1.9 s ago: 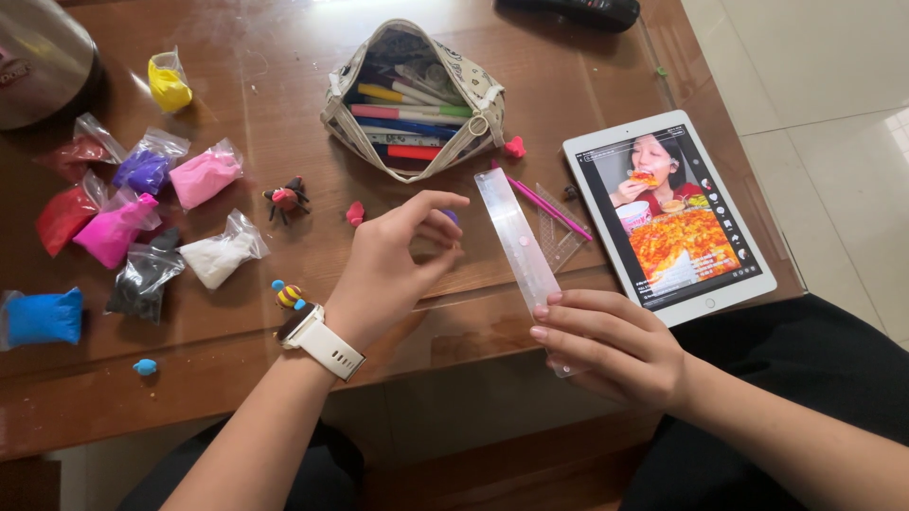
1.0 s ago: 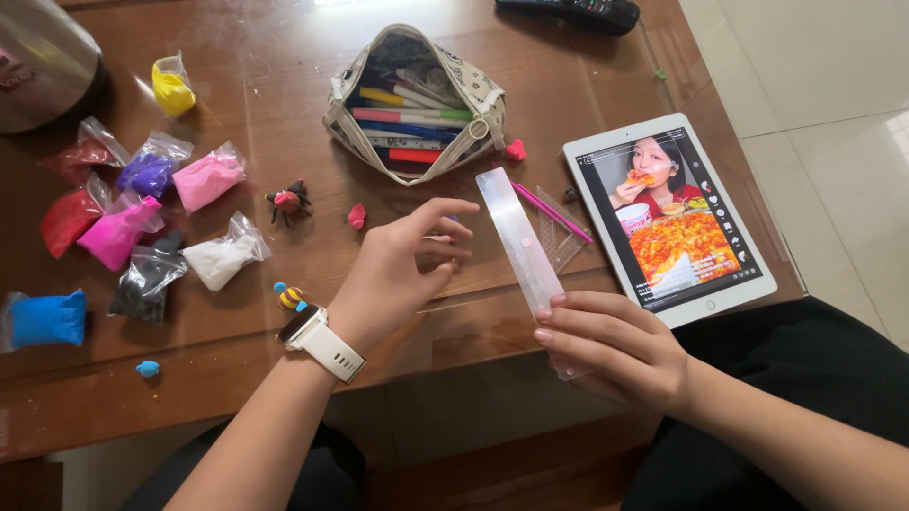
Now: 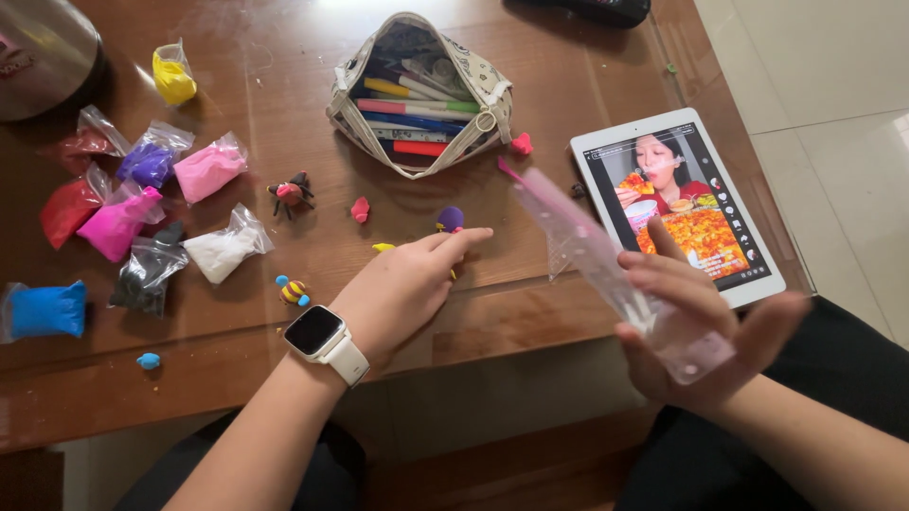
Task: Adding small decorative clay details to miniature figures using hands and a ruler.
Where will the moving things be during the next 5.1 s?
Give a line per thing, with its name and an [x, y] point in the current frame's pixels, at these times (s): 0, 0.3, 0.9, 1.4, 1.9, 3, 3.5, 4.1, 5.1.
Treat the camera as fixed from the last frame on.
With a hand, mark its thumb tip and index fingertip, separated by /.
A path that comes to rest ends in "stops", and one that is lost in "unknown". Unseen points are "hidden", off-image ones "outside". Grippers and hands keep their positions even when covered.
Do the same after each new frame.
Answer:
translucent pink straight ruler: [622, 277] [698, 312] [538, 381] [510, 350] [539, 302] [487, 297] [485, 290] [489, 288] [516, 291]
left hand: [440, 282]/[481, 237] [429, 273]/[470, 237] [433, 269]/[465, 237] [438, 269]/[468, 237] [438, 278]/[467, 243] [422, 248]/[449, 225] [422, 242]/[448, 221] [420, 240]/[447, 217] [414, 271]/[420, 237]
right hand: [617, 329]/[688, 310] [691, 333]/[887, 318] [531, 401]/[512, 339] [522, 376]/[496, 314] [535, 330]/[520, 275] [459, 302]/[459, 270] [460, 287]/[461, 265] [469, 285]/[467, 259] [487, 290]/[497, 262]

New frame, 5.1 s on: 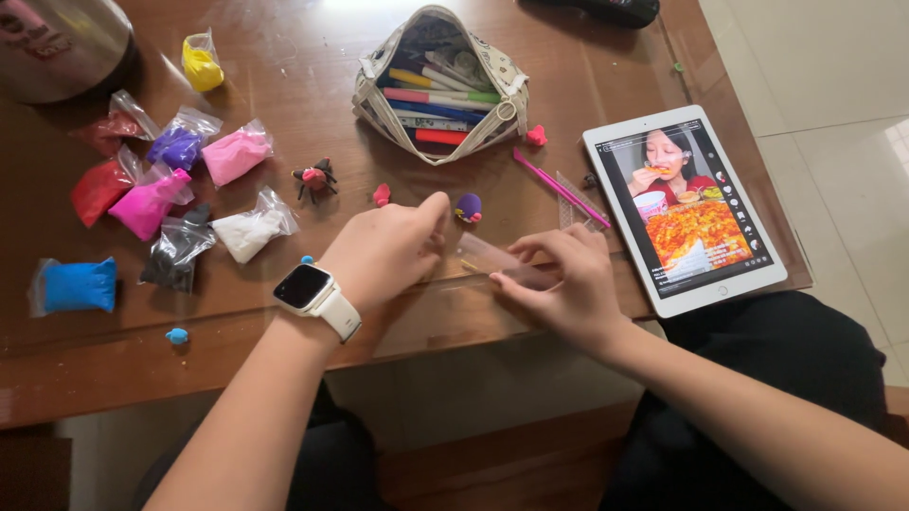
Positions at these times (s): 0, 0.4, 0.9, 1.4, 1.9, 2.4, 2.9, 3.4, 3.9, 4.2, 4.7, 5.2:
translucent pink straight ruler: [528, 275] [536, 281] [542, 276] [535, 267] [562, 299] stops
purple clay figure with yellow trim: [469, 209] [469, 209] [469, 209] [469, 209] [469, 209] [469, 203] [496, 206] [522, 213] [529, 222] stops
thin yellow clay strip: [469, 265] [469, 265] [472, 263] [484, 257] [503, 241] [520, 231] [533, 219] [543, 208] [548, 212] [553, 214] [547, 224] [544, 227]
left hand: [427, 258]/[434, 225] [446, 262]/[453, 230] [453, 262]/[461, 235] [466, 260]/[471, 229] [478, 228]/[484, 181] [484, 206]/[471, 196] [494, 223]/[492, 173] [518, 236]/[526, 165] [521, 243]/[540, 177] [545, 240]/[532, 181] stops
right hand: [500, 275]/[511, 248] [509, 285]/[520, 262] [516, 276]/[523, 258] [495, 266]/[495, 244] [507, 249]/[507, 239] [522, 241]/[523, 227] [536, 229]/[538, 215] [547, 218]/[551, 203] [553, 216]/[557, 208] [557, 217]/[565, 210] [548, 218]/[557, 222] [541, 223]/[553, 222]

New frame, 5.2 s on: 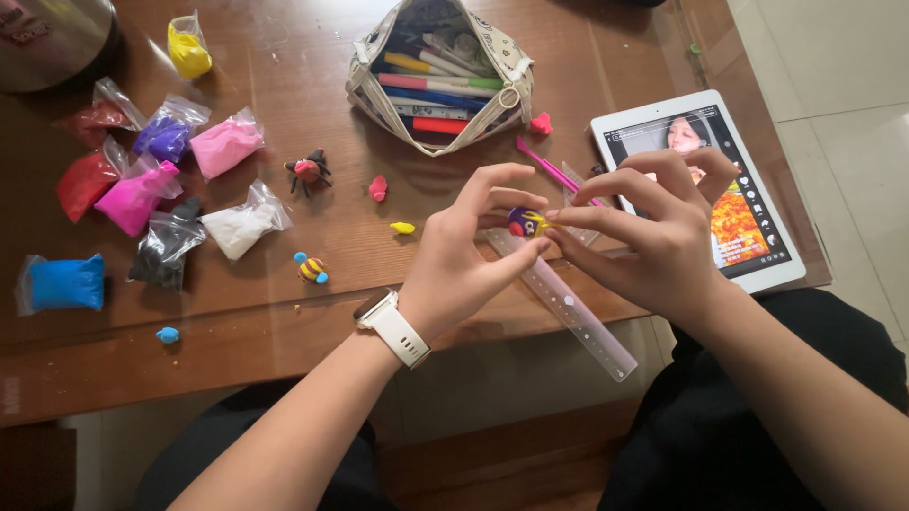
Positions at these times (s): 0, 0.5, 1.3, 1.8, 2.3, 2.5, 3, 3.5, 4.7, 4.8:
purple clay figure with yellow trim: [525, 223] [525, 229] [528, 234] [531, 233] [532, 234] [534, 236] [530, 233] [517, 216] [519, 187] [519, 188]
thin yellow clay strip: [544, 224] [543, 230] [539, 234] [545, 234] [543, 237] [545, 238] [543, 235] [527, 214] hidden hidden
left hand: [548, 244]/[533, 178] [549, 243]/[533, 178] [543, 248]/[537, 179] [545, 243]/[536, 179] [546, 248]/[536, 179] [546, 251]/[536, 180] [543, 247]/[533, 177] [530, 224]/[505, 172] [476, 202]/[467, 183] [472, 201]/[464, 183]
right hand: [541, 220]/[554, 219] [545, 229]/[551, 219] [545, 230]/[546, 220] [564, 220]/[553, 213] [549, 236]/[548, 223] [550, 230]/[547, 222] [578, 206]/[547, 226] [559, 210]/[540, 194] [526, 204]/[522, 153] [526, 200]/[524, 151]

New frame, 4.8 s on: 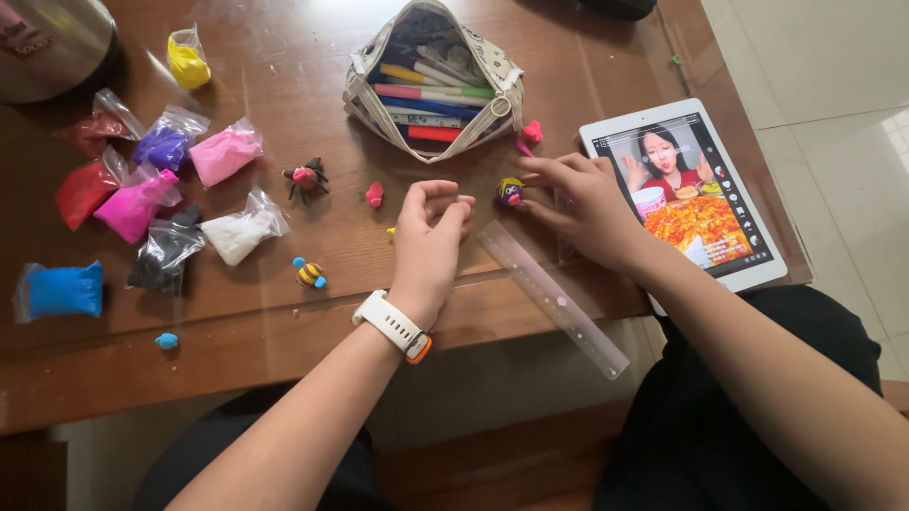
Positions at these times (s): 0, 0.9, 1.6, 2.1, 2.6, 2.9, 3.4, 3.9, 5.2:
translucent pink straight ruler: [554, 299] [554, 299] [554, 299] [554, 299] [554, 299] [554, 299] [554, 299] [554, 299] [532, 335]
purple clay figure with yellow trim: [510, 192] [486, 199] stops
small yellow clay lump: [391, 230] [401, 231] hidden hidden hidden [397, 222] [403, 221] [408, 221] hidden
left hand: [465, 206]/[457, 188] [396, 237]/[398, 230] [488, 254]/[486, 218] [479, 251]/[483, 209] [468, 244]/[473, 207] [404, 228]/[404, 202] [484, 215]/[486, 211] [529, 222]/[535, 215] [449, 160]/[445, 130]
right hand: [518, 204]/[515, 157] [527, 212]/[513, 170] [491, 250]/[486, 244] [496, 240]/[493, 242] [507, 226]/[504, 229] [490, 246]/[493, 249] [496, 241]/[494, 243] [514, 228]/[512, 200] [514, 340]/[469, 297]

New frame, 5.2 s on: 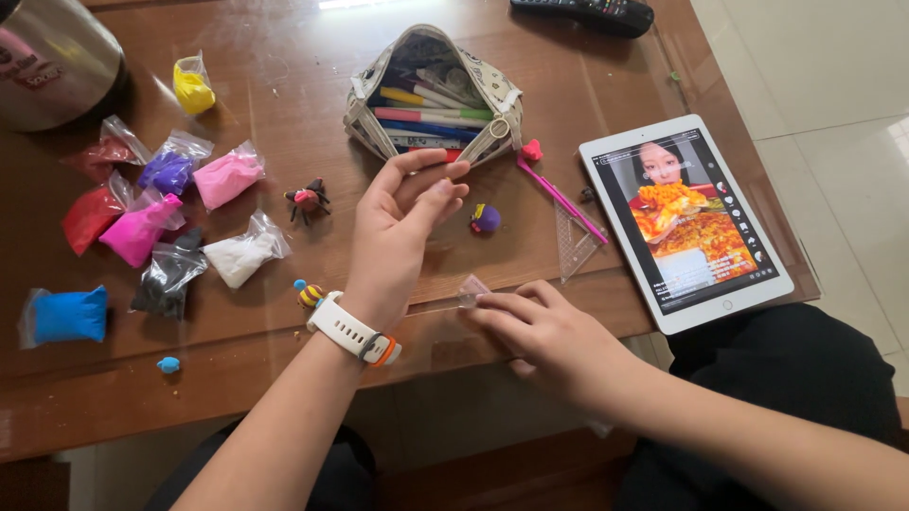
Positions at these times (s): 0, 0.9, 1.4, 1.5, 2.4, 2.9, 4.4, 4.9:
translucent pink straight ruler: [534, 355] [565, 304] [536, 300] [523, 315] [527, 362] [526, 364] [542, 344] [559, 309]
thin yellow clay strip: hidden hidden [455, 280] [455, 280] [463, 293] [469, 285] [465, 304] [471, 306]
left hand: [448, 182]/[444, 152] [469, 221]/[442, 177] [437, 279]/[456, 225] [428, 274]/[451, 224] [423, 252]/[443, 221] [428, 250]/[446, 220] [444, 283]/[457, 250] [452, 298]/[443, 314]
right hand: [516, 359]/[470, 317] [544, 293]/[514, 231] [521, 308]/[493, 257] [517, 320]/[483, 268] [515, 366]/[476, 298] [531, 384]/[491, 297] [526, 367]/[525, 267] [552, 341]/[555, 291]

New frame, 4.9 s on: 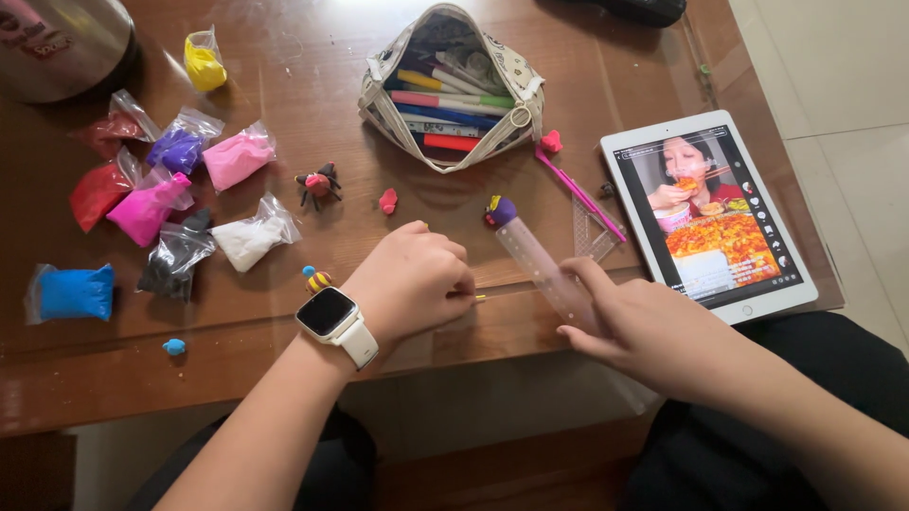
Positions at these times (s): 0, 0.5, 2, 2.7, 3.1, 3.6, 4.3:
translucent pink straight ruler: [572, 305] [544, 296] [559, 295] stops
purple clay figure with yellow trim: [500, 212] [500, 212] [537, 211] [543, 212] [560, 225] stops
thin yellow clay strip: [480, 298] [511, 276] [582, 217] [587, 224] [582, 232] stops
left hand: [460, 289]/[451, 305] [505, 265]/[471, 284] [527, 230]/[538, 205] [520, 227]/[536, 209] [538, 232]/[560, 224] [543, 231]/[568, 228] [547, 239]/[563, 222]
right hand: [562, 338]/[567, 286] [537, 315]/[546, 246] [591, 224]/[578, 226] [600, 227]/[583, 239] [593, 245]/[592, 233] [591, 246]/[595, 234] [583, 246]/[586, 237]

